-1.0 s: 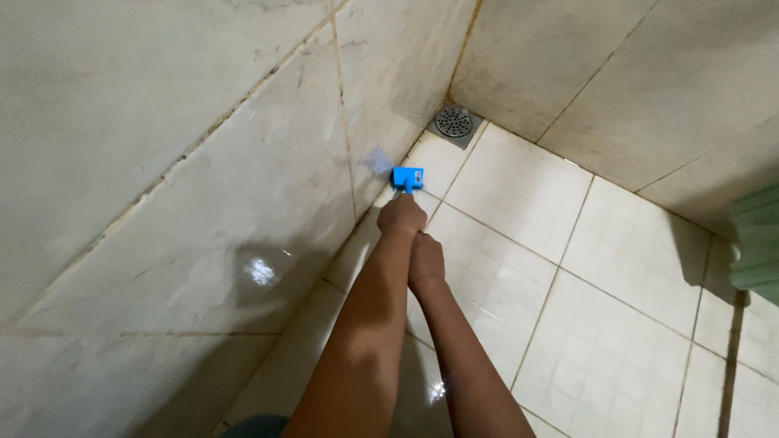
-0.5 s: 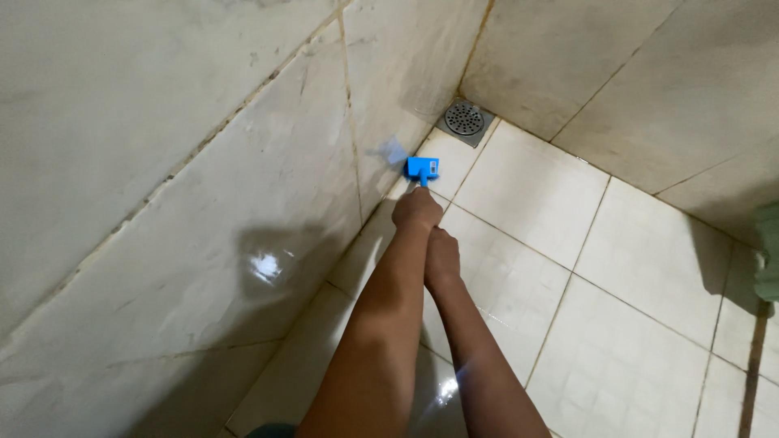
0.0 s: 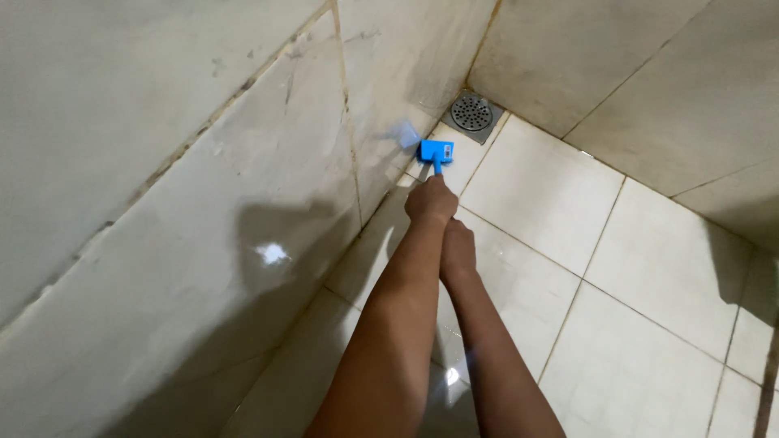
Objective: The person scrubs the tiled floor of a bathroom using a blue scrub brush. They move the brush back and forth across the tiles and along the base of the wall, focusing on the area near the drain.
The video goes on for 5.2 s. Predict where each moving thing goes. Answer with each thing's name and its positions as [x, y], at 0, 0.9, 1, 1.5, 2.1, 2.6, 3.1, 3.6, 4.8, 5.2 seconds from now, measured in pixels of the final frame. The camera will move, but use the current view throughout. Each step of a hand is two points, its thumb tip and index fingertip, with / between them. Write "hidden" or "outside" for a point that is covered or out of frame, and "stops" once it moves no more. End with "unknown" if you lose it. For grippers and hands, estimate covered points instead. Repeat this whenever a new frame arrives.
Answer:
blue long-handled scrub brush: [437, 157] [446, 149] [445, 151] [417, 178] [385, 228] [383, 229] [395, 220] [412, 195] [448, 136] [440, 142]
left hand: [445, 191]/[440, 189] [456, 180]/[451, 179] [452, 182]/[447, 182] [431, 212]/[423, 204] [427, 249]/[401, 237] [429, 253]/[394, 236] [455, 241]/[408, 226] [469, 213]/[422, 205] [499, 161]/[456, 153] [495, 155]/[452, 145]
right hand: [425, 232]/[434, 236] [441, 225]/[450, 229] [439, 228]/[447, 231] [414, 259]/[424, 259] [447, 317]/[443, 306] [458, 305]/[443, 300] [483, 293]/[472, 279] [499, 264]/[488, 252] [521, 200]/[505, 184] [516, 196]/[500, 183]

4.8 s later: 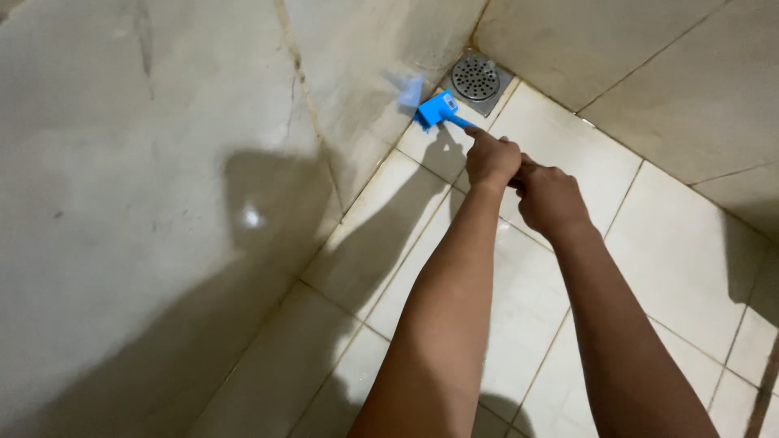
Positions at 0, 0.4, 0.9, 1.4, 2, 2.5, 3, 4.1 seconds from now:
blue long-handled scrub brush: [447, 114] [437, 121] [416, 145] [377, 195] [353, 229] [359, 231] [365, 228] [371, 223]
left hand: [504, 145]/[456, 132] [500, 138]/[450, 124] [473, 167]/[433, 151] [444, 205]/[396, 195] [421, 234]/[372, 223] [428, 242]/[376, 227] [438, 240]/[376, 226] [438, 236]/[385, 219]
right hand: [527, 193]/[509, 173] [522, 189]/[504, 173] [497, 223]/[485, 216] [483, 265]/[462, 254] [462, 296]/[440, 285] [462, 304]/[445, 286] [467, 299]/[448, 275] [462, 290]/[453, 273]

